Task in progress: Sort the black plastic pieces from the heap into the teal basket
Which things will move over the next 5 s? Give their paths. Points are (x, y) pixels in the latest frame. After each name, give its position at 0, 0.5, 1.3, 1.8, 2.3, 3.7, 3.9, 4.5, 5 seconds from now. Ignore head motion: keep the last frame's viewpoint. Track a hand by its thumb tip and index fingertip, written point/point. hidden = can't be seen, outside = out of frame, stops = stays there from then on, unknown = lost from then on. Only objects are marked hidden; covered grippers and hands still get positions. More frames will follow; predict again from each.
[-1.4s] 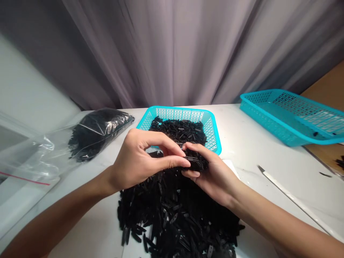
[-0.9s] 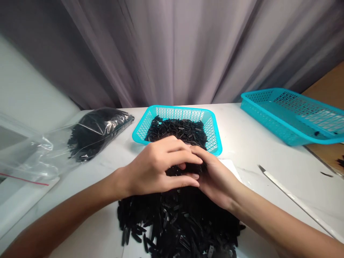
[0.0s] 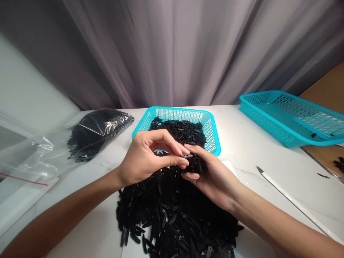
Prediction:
left hand: (190, 163)/(180, 155) (189, 163)/(182, 153) (169, 130)/(164, 114) (193, 176)/(192, 163) (190, 159)/(188, 153) (181, 143)/(178, 138) (179, 139)/(178, 136) (180, 138)/(177, 141) (181, 143)/(178, 141)

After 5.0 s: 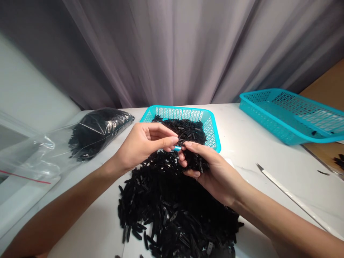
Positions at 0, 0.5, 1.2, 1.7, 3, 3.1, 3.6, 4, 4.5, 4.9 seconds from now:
left hand: (181, 140)/(178, 139) (180, 140)/(180, 140) (178, 140)/(181, 136) (179, 138)/(180, 135) (169, 129)/(166, 115) (173, 130)/(170, 119) (193, 174)/(195, 170) (187, 158)/(188, 159) (188, 151)/(191, 149) (188, 152)/(190, 152)

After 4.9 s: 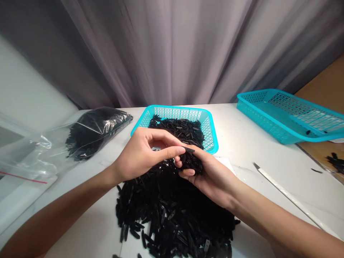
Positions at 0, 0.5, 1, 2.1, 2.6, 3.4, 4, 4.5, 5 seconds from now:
handful of black plastic pieces: (191, 162) (191, 163) (191, 162) (196, 159) (198, 160) (199, 165) (184, 162) (181, 169) hidden
small black plastic piece: (189, 150) (189, 150) (189, 147) (183, 143) (185, 144) (186, 148) hidden hidden hidden
left hand: (185, 151)/(187, 151) (185, 148)/(186, 152) (183, 145)/(184, 153) (180, 143)/(179, 149) (185, 145)/(185, 156) (185, 145)/(185, 159) outside outside (194, 194)/(209, 167)
right hand: (180, 144)/(180, 150) (180, 145)/(180, 152) (180, 146)/(179, 151) (185, 138)/(183, 149) (188, 136)/(185, 148) (188, 137)/(183, 153) (177, 144)/(176, 152) (167, 147)/(176, 160) (182, 151)/(174, 163)

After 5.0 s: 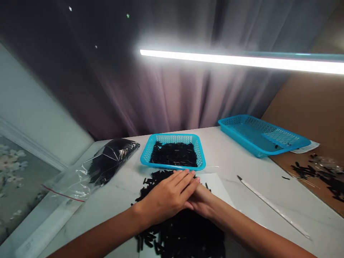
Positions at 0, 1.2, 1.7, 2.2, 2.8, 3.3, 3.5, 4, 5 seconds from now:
heap of black plastic pieces: (182, 222) (173, 212) (177, 213) (180, 207) (176, 204) (177, 203) (175, 198) (175, 197) (174, 194)
left hand: (191, 202)/(197, 178) (160, 249)/(155, 185) (173, 235)/(172, 184) outside/(142, 221) outside/(160, 197) outside/(162, 188) (178, 244)/(168, 184) outside/(164, 197) (168, 242)/(175, 233)
right hand: (178, 169)/(174, 178) (183, 236)/(172, 187) (175, 213)/(171, 187) (217, 239)/(203, 182) outside/(189, 187) (193, 256)/(187, 192) (187, 237)/(183, 184) outside/(191, 195) (177, 241)/(165, 206)

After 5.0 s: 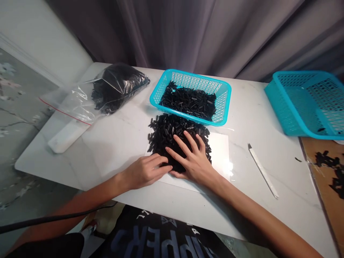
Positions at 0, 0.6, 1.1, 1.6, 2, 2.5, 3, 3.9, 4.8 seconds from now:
handful of black plastic pieces: hidden hidden (187, 138) (191, 140) (195, 137) (203, 139) (196, 143) (200, 143) (199, 140)
small black plastic piece: hidden hidden hidden hidden (197, 123) (205, 122) (205, 122) (206, 124) hidden
left hand: (164, 170)/(171, 167) (160, 148)/(166, 143) (179, 136)/(182, 130) (186, 128)/(188, 129) (194, 125)/(195, 121) (201, 126)/(201, 120) (200, 125)/(199, 120) (201, 127)/(203, 122) (190, 100)/(191, 97)
right hand: (170, 170)/(167, 148) (168, 157)/(166, 150) (177, 139)/(180, 139) (189, 127)/(181, 127) (192, 116)/(187, 126) (198, 114)/(194, 126) (190, 124)/(184, 133) (191, 127)/(189, 133) (193, 118)/(189, 131)

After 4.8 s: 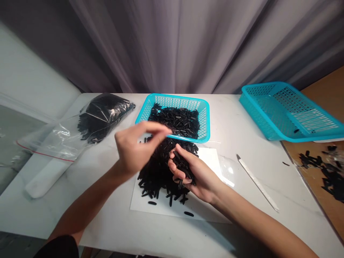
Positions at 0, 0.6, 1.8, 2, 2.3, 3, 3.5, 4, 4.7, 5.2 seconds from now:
handful of black plastic pieces: (182, 166) (186, 164) (194, 167) (194, 167) (193, 167) (197, 168) (199, 167) (200, 167) (184, 162) (186, 165)
left hand: (167, 129)/(166, 128) (177, 149)/(178, 146) (175, 154)/(174, 142) (176, 155)/(174, 143) (166, 121)/(163, 112) (180, 149)/(180, 148) (179, 149)/(175, 147) (179, 150)/(176, 149) (180, 159)/(181, 160) (171, 155)/(172, 155)
right hand: (174, 144)/(172, 157) (178, 140)/(175, 154) (182, 144)/(186, 158) (182, 144)/(186, 159) (181, 142)/(180, 152) (184, 142)/(180, 153) (186, 142)/(180, 151) (187, 143)/(181, 148) (165, 168)/(172, 172) (169, 161)/(169, 165)

